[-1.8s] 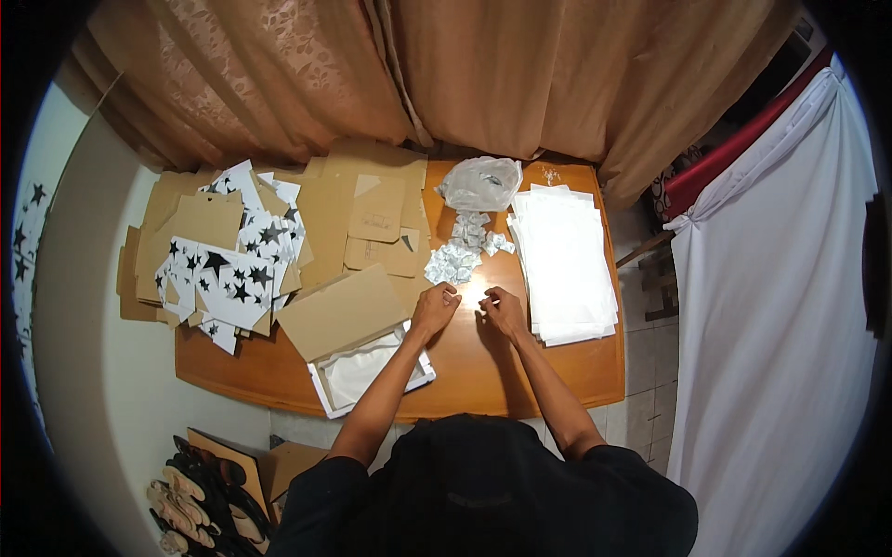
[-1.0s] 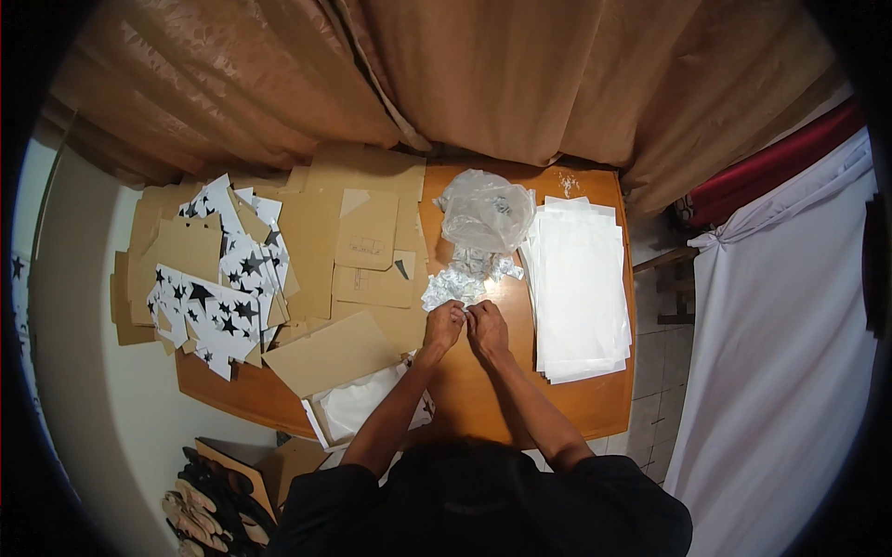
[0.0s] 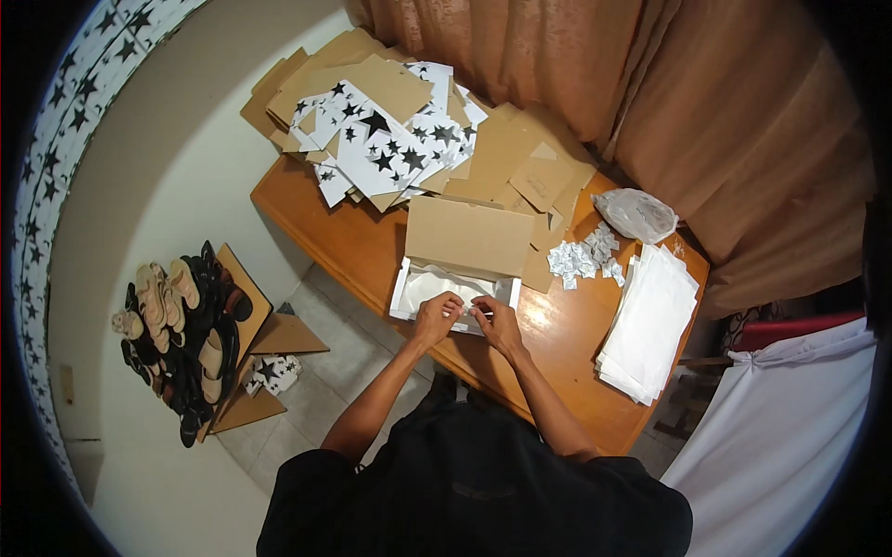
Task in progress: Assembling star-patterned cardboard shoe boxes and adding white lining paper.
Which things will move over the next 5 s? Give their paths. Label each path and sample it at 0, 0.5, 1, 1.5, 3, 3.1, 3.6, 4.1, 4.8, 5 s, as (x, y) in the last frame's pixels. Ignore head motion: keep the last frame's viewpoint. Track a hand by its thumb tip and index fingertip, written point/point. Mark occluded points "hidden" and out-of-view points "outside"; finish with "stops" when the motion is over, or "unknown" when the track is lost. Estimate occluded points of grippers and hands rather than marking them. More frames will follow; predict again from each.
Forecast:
left hand: (461, 311)/(459, 306) (440, 245)/(439, 238) (461, 213)/(464, 203) (445, 281)/(448, 269) (434, 323)/(443, 314) (437, 328)/(444, 316) (440, 322)/(445, 315) (439, 323)/(446, 315) (439, 321)/(444, 315) (446, 326)/(447, 318)
right hand: (474, 310)/(475, 304) (484, 263)/(486, 252) (492, 226)/(495, 206) (478, 289)/(480, 279) (463, 332)/(463, 320) (462, 333)/(462, 320) (459, 336)/(459, 320) (452, 336)/(452, 320) (458, 328)/(455, 317) (478, 312)/(478, 303)

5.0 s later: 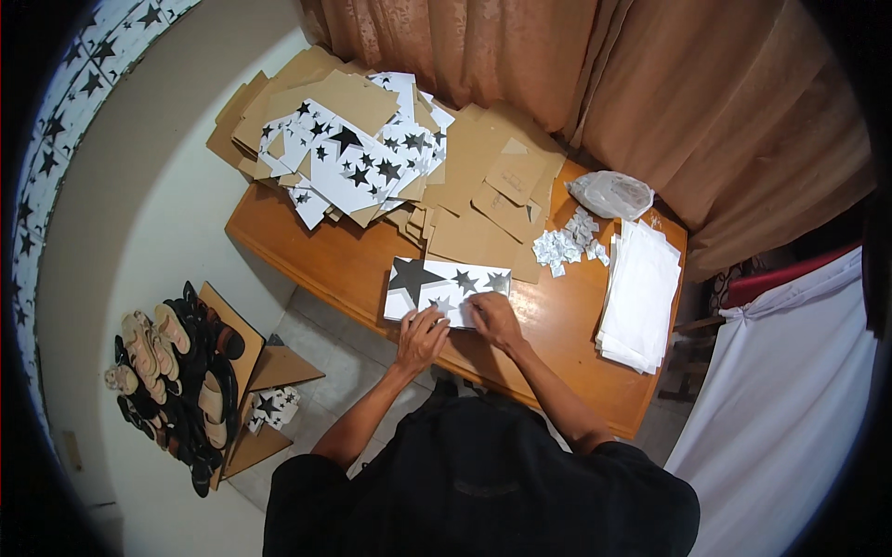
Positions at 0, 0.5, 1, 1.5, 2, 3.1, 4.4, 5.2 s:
star-patterned shoe box with white lining paper: (447, 291) (441, 298) (442, 328) (411, 310) (251, 170) hidden hidden hidden
left hand: (445, 330)/(445, 322) (501, 355)/(463, 334) (463, 367)/(415, 359) (423, 368)/(375, 356) (289, 295)/(216, 274) (142, 44)/(113, 25) outside outside
right hand: (474, 311)/(472, 303) (499, 293)/(508, 252) (485, 335)/(471, 299) (469, 309)/(462, 264) (396, 198)/(415, 99) outside outside outside

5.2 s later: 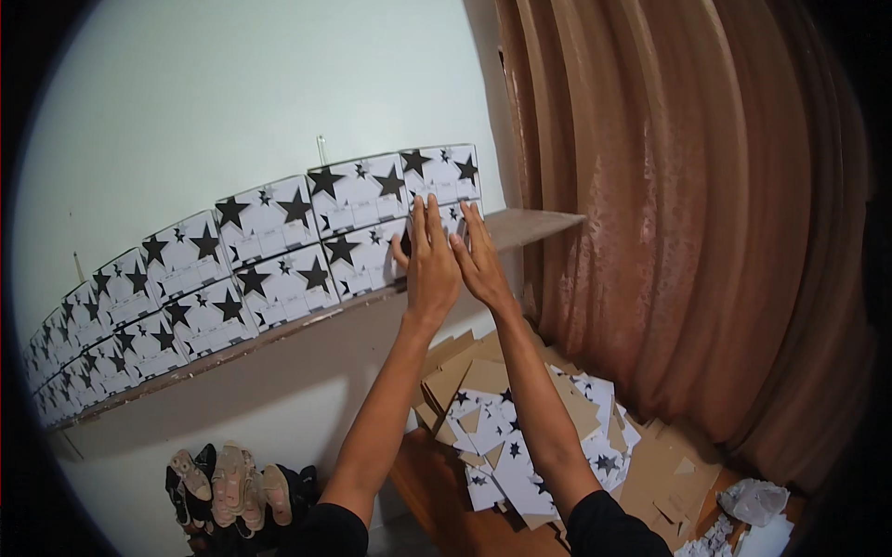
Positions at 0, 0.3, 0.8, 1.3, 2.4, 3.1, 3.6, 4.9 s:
star-patterned folding cardboard shoe box: (513, 425) (513, 425) (513, 425) (532, 443) (558, 440) outside hidden hidden
left hand: (450, 235)/(428, 201) (456, 305)/(444, 269) (493, 476)/(491, 456) (510, 508)/(515, 487) (543, 402)/(542, 394) (661, 527)/(654, 522) outside outside
right hand: (453, 238)/(464, 206) (487, 299)/(499, 265) (546, 479)/(561, 464) (546, 519)/(558, 519) (511, 480)/(584, 459) outside unknown

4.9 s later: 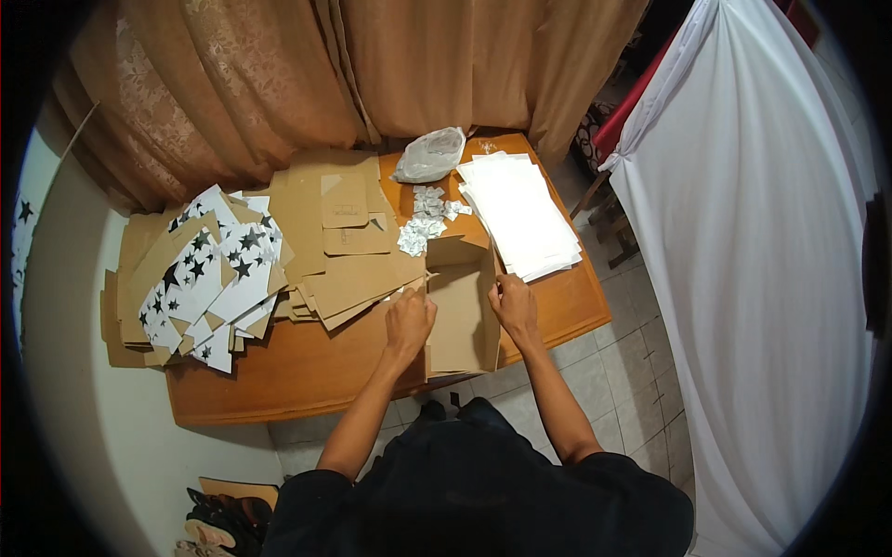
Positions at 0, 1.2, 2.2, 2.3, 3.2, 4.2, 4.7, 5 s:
left hand: (427, 302)/(421, 297) (465, 301)/(447, 288) (453, 334)/(447, 306) (451, 333)/(446, 305) (465, 367)/(459, 337) (454, 337)/(453, 335) (458, 345)/(453, 338) (459, 323)/(451, 320)
right hand: (495, 288)/(499, 289) (465, 348)/(493, 286) (457, 334)/(468, 295) (457, 336)/(467, 296) (460, 334)/(470, 297) (462, 326)/(471, 296) (456, 329)/(470, 299) (455, 316)/(468, 288)

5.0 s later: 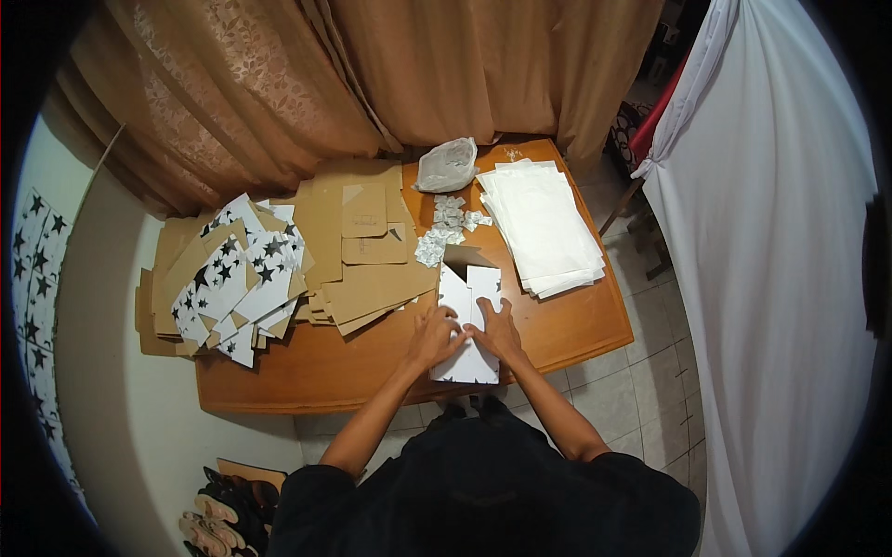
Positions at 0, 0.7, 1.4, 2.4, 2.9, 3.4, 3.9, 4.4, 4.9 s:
star-patterned folding cardboard shoe box: (466, 320) (466, 325) (467, 327) (469, 325) (468, 325) (466, 302) (498, 225) (484, 283) (484, 298)
left hand: (466, 336)/(459, 333) (461, 284)/(469, 283) (466, 303)/(469, 300) (458, 289)/(434, 264) (468, 327)/(437, 297) (458, 299)/(429, 271) (475, 313)/(443, 257) (472, 351)/(444, 298) (470, 372)/(462, 339)
right hand: (465, 328)/(481, 300) (470, 321)/(479, 302) (471, 321)/(479, 303) (477, 326)/(506, 304) (474, 325)/(506, 304) (475, 304)/(509, 275) (557, 275)/(543, 256) (513, 331)/(519, 300) (520, 346)/(523, 318)

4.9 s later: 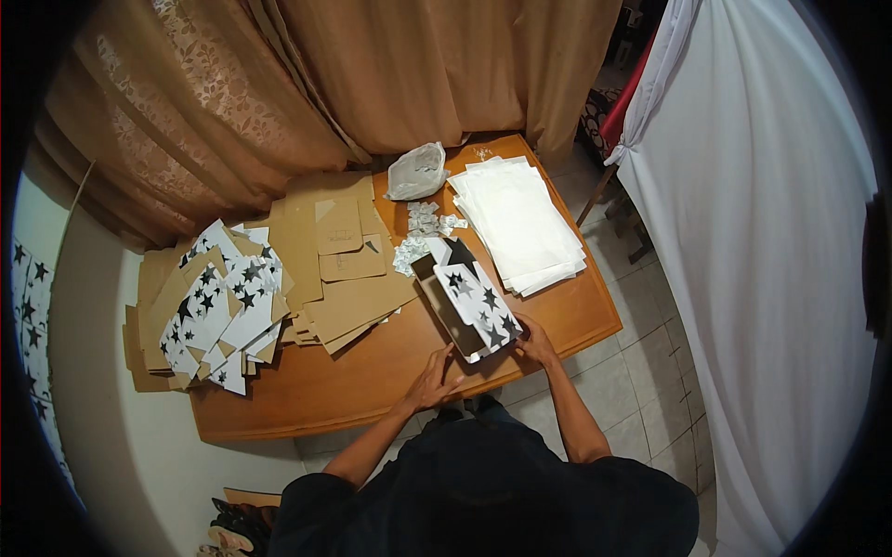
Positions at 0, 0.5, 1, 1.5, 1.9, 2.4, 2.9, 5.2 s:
star-patterned folding cardboard shoe box: (467, 302) (468, 297) (458, 295) (448, 313) (448, 313) (445, 310) (445, 299) (426, 330)
left hand: (461, 378)/(450, 346) (419, 264)/(414, 255) (404, 316)/(393, 309) (406, 352)/(389, 338) (408, 352)/(397, 342) (391, 340)/(379, 322) (387, 298)/(381, 271) (393, 372)/(383, 362)
right hand: (509, 346)/(508, 318) (486, 350)/(502, 331) (521, 307)/(524, 292) (506, 315)/(507, 301) (487, 327)/(500, 303) (505, 312)/(512, 291) (495, 283)/(493, 254) (470, 343)/(484, 310)

